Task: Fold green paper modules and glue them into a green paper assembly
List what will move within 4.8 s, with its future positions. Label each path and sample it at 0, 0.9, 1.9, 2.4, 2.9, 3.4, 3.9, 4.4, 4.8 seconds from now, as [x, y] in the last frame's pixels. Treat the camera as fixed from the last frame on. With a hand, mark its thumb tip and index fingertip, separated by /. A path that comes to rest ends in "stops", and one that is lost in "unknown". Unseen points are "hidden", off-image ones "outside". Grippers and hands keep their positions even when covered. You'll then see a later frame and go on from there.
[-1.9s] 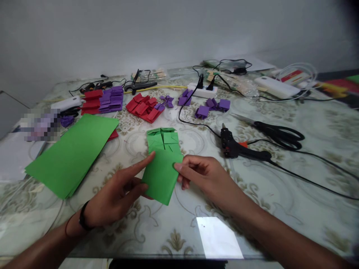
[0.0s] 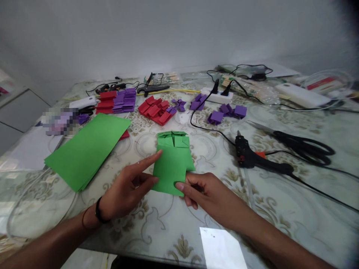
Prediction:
small green paper sheet: [170, 171] [172, 174] [172, 196] [178, 205] [179, 212] [163, 197] [173, 196] [171, 210] [160, 195]
left hand: [159, 178]/[163, 152] [159, 182]/[166, 153] [162, 180]/[162, 173] [167, 192]/[157, 204] [168, 193]/[162, 206] [150, 173]/[147, 186] [158, 177]/[161, 186] [168, 195]/[167, 202] [150, 172]/[145, 178]
right hand: [173, 182]/[187, 202] [176, 176]/[190, 201] [175, 182]/[196, 198] [173, 185]/[177, 194] [171, 193]/[175, 199] [182, 191]/[189, 197] [180, 180]/[179, 182] [175, 201]/[177, 203] [189, 189]/[193, 190]

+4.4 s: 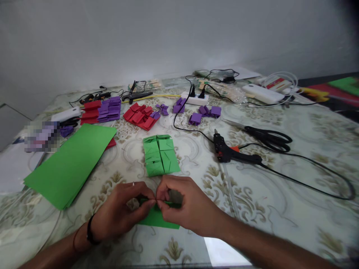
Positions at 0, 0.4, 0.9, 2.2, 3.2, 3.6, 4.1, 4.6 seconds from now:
small green paper sheet: [157, 215] [144, 202] [155, 206] [149, 201] [160, 181] [158, 177] [153, 184] [158, 190]
left hand: [154, 200]/[153, 207] [134, 180]/[130, 186] [147, 191]/[150, 196] [145, 190]/[144, 195] [136, 173]/[137, 175] [145, 181]/[142, 191] [148, 186]/[139, 194] [140, 188]/[136, 195]
right hand: [160, 206]/[161, 207] [172, 191]/[174, 192] [163, 197]/[165, 199] [167, 190]/[167, 189] [168, 168]/[175, 174] [167, 166]/[173, 166] [153, 204]/[154, 173] [165, 175]/[165, 183]

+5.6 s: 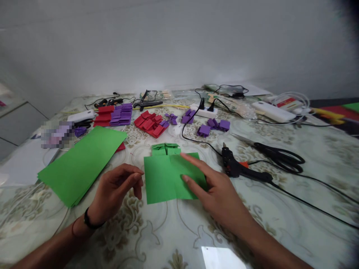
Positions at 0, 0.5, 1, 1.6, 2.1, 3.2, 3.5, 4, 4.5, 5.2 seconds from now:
small green paper sheet: [175, 177] [175, 171] [167, 184] [167, 188] [164, 182] [164, 188] [164, 190] [164, 195] stops
left hand: [141, 174]/[143, 176] [129, 170]/[135, 191] [146, 191]/[158, 181] [151, 199]/[161, 189] [150, 197]/[157, 190] [153, 189]/[157, 181] [152, 190]/[160, 184] [158, 202]/[169, 188] [155, 199]/[170, 189] [151, 197]/[169, 188]
right hand: [185, 175]/[178, 154] [188, 170]/[178, 165] [184, 175]/[169, 175] [176, 206]/[166, 190] [175, 199]/[168, 193] [171, 188]/[171, 165] [168, 188]/[176, 193] [165, 195]/[173, 194] [167, 192]/[172, 193] [171, 183]/[177, 195]

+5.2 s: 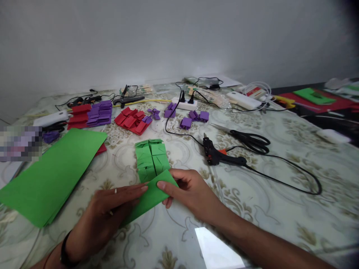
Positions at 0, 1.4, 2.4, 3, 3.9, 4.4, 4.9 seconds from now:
small green paper sheet: [148, 197] [143, 192] [142, 197] [143, 197] [147, 193] [145, 202] [148, 208]
left hand: [135, 200]/[151, 189] [132, 195]/[145, 180] [134, 199]/[145, 182] [136, 199]/[145, 181] [141, 199]/[144, 176] [141, 196]/[142, 207] [147, 206]/[148, 216]
right hand: [152, 184]/[161, 194] [155, 180]/[160, 193] [154, 178]/[160, 195] [149, 190]/[155, 203] [150, 189]/[159, 203] [145, 197]/[159, 211] [147, 194]/[161, 210]

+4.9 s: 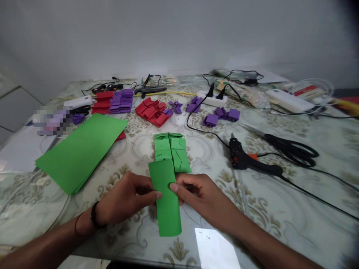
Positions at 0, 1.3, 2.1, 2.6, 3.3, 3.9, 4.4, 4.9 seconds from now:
small green paper sheet: [166, 197] [165, 193] [173, 176] [180, 184] [164, 193] [159, 196] stops
left hand: [165, 195]/[164, 204] [164, 182]/[159, 189] [151, 165]/[154, 159] [165, 192]/[165, 164] [171, 186]/[174, 201] [165, 187]/[169, 204] [163, 190]/[147, 214] [163, 187]/[146, 209]
right hand: [167, 184]/[179, 201] [166, 193]/[186, 205] [187, 190]/[176, 167] [184, 170]/[180, 172] [174, 172]/[184, 193] [179, 170]/[187, 195] [175, 176]/[195, 195] [166, 182]/[182, 199]

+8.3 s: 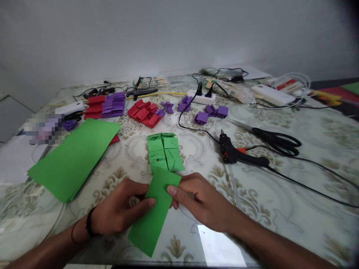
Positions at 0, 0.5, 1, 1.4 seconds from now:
small green paper sheet: [155, 210] [154, 200] [153, 202] [149, 190]
right hand: [165, 186]/[175, 214] [157, 208]/[175, 209] [166, 193]/[182, 198] [163, 184]/[171, 184]

